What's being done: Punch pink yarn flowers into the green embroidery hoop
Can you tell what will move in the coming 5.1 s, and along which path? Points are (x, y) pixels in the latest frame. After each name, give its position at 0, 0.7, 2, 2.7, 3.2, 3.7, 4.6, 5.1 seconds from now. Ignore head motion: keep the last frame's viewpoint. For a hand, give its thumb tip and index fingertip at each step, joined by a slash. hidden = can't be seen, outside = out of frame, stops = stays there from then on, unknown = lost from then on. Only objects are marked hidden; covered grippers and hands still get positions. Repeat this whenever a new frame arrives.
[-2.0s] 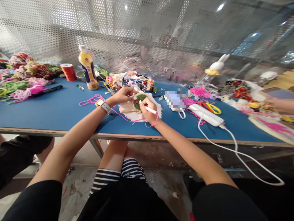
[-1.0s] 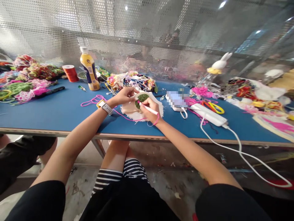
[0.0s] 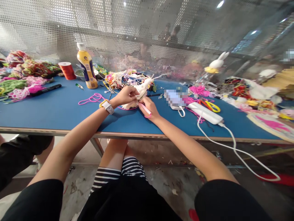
pink punch needle: (146, 109) (144, 110) (147, 109) (143, 109) (147, 110) (144, 109) (149, 105) (151, 106)
left hand: (137, 100)/(138, 98) (135, 92)/(129, 96) (133, 93)/(128, 97) stops

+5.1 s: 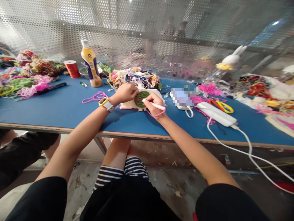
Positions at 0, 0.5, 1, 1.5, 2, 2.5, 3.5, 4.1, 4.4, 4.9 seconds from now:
embroidery hoop with white cloth and green stitching: (142, 99) (144, 98) (160, 68) (169, 67) (151, 91) (145, 94) (130, 101) stops
pink punch needle: (156, 106) (149, 105) (144, 104) (154, 94) (161, 93) (155, 104) (144, 110) (143, 108) (140, 106) (137, 104)
long strand of pink yarn: (96, 97) (96, 97) (96, 97) (124, 117) (121, 120) (98, 99) stops
left hand: (138, 91)/(134, 97) (141, 92)/(136, 97) (142, 73)/(141, 62) (155, 63)/(151, 70) (127, 128)/(125, 127) (123, 80)/(121, 86) (123, 100)/(116, 103) (123, 100)/(116, 104) (121, 100)/(115, 103) (123, 99)/(119, 102)
right hand: (143, 100)/(147, 104) (139, 102)/(143, 104) (137, 87)/(133, 82) (148, 84)/(146, 83) (156, 88)/(155, 91) (147, 97)/(147, 97) (133, 106)/(134, 107) (133, 104)/(134, 106) (130, 104)/(132, 107) (127, 101)/(131, 105)

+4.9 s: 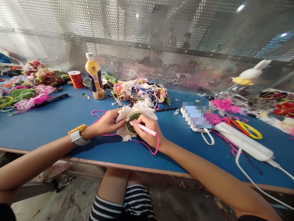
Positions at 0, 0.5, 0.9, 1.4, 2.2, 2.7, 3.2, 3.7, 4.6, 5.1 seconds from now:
pink punch needle: (145, 128) (157, 134) (162, 136) (161, 135) (157, 132) (150, 134) (155, 134) (156, 133) (143, 134) (155, 133)
left hand: (128, 120)/(123, 122) (129, 122)/(125, 124) (130, 123)/(126, 124) (129, 122)/(128, 123) (128, 121)/(129, 120) (128, 120)/(130, 119) (127, 120)/(128, 121) stops
right hand: (133, 123)/(137, 128) (140, 125)/(145, 132) (145, 127)/(149, 134) (145, 125)/(149, 133) (142, 124)/(146, 130) (139, 130)/(137, 128) (141, 124)/(141, 128) (142, 124)/(144, 130) (132, 125)/(133, 127) (140, 127)/(144, 129)

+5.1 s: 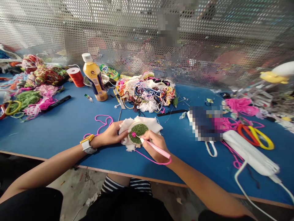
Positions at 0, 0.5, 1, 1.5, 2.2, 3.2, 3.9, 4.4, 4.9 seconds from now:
embroidery hoop with white cloth and green stitching: (138, 133) (138, 132) (132, 137) (138, 131) stops
pink punch needle: (156, 149) (151, 147) (146, 145) (152, 149) (153, 150) (152, 151) (158, 150) (153, 154) (150, 153)
left hand: (130, 131)/(130, 131) (129, 130)/(129, 129) (187, 126)/(201, 124) (137, 119)/(134, 122) (131, 121)/(128, 124) (139, 124)/(129, 129) (138, 123)/(130, 129) (138, 123)/(131, 129) (138, 124)/(133, 129)

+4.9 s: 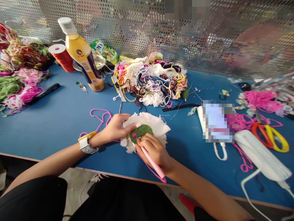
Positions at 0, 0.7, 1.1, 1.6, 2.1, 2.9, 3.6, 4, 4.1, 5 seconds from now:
pink punch needle: (153, 162) (156, 161) (153, 165) (156, 156) (164, 147) (155, 162) (162, 149) (166, 148) (167, 147) (153, 159)
right hand: (138, 144)/(139, 154) (141, 145)/(143, 152) (135, 144)/(138, 154) (141, 147)/(139, 149) (145, 140)/(151, 148) (142, 146)/(144, 154) (143, 140)/(153, 151) (148, 138)/(153, 149) (148, 137)/(153, 148) (138, 147)/(138, 151)

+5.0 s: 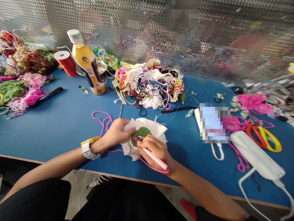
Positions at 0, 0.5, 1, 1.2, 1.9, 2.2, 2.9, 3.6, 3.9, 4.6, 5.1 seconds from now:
embroidery hoop with white cloth and green stitching: (142, 137) (145, 138) (143, 140) (142, 140) (142, 139) (144, 142) stops
pink punch needle: (154, 158) (151, 160) (169, 150) (167, 151) (150, 147) (165, 150) (168, 153) (163, 151) (154, 161) (168, 152) (169, 148)
left hand: (137, 128)/(131, 134) (139, 130)/(129, 135) (141, 131)/(132, 136) (141, 131)/(132, 136) (140, 130)/(131, 135) (142, 132)/(135, 135) (142, 132)/(135, 136) (141, 131)/(134, 136) (142, 132)/(131, 138) (143, 133)/(136, 137) (142, 131)/(136, 135)
right hand: (139, 148)/(139, 151) (136, 147)/(137, 153) (149, 142)/(154, 149) (146, 142)/(152, 149) (136, 143)/(141, 148) (146, 142)/(150, 147) (148, 144)/(153, 148) (145, 143)/(147, 148) (140, 146)/(143, 152) (149, 144)/(156, 150) (150, 141)/(153, 145)

